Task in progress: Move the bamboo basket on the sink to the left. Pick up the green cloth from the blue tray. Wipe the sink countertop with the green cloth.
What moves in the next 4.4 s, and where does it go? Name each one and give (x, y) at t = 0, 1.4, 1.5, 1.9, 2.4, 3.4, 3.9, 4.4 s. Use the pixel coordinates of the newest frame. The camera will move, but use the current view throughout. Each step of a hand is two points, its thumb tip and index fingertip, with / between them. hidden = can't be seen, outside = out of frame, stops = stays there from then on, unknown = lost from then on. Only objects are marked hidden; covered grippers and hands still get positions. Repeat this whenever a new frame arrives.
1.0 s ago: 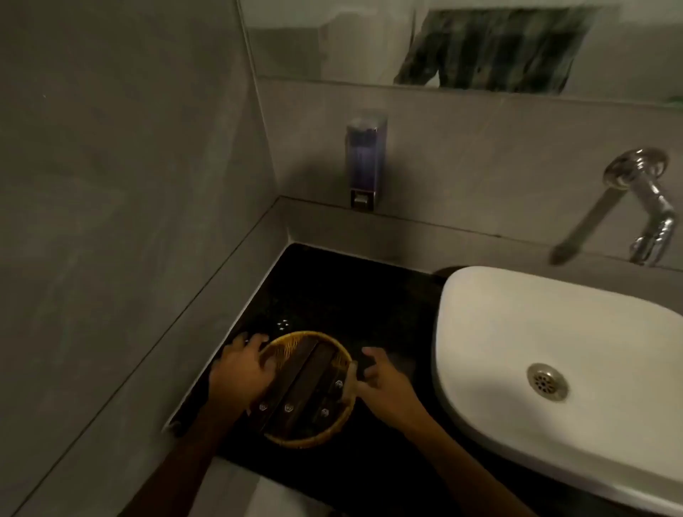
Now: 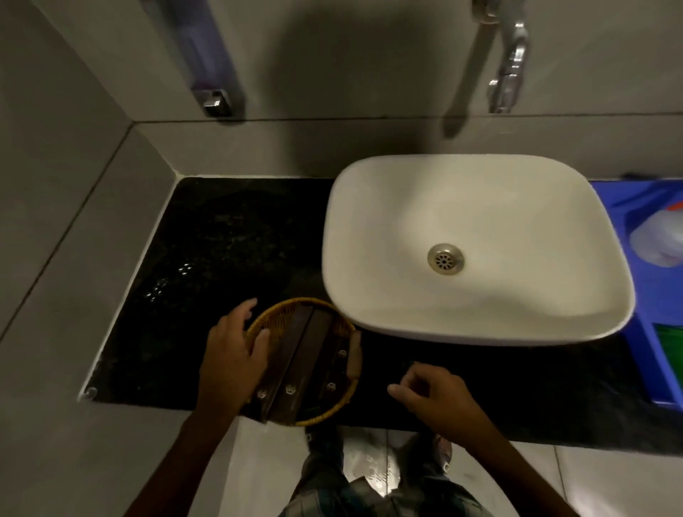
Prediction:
folded green cloth: (672, 350) outside outside (207, 310) (124, 328) (165, 229) (210, 179) (197, 242)
left hand: (266, 328)/(254, 298) (678, 302)/(674, 273) (602, 269)/(580, 236) (207, 309)/(194, 280) (181, 337)/(156, 311) (192, 248)/(186, 231) (242, 216)/(250, 186) (205, 227)/(206, 216)
right hand: (388, 389)/(402, 397) outside outside (228, 309)/(244, 292) (268, 248)/(296, 231) (284, 241)/(310, 228) (279, 220)/(306, 204) (294, 222)/(315, 206)

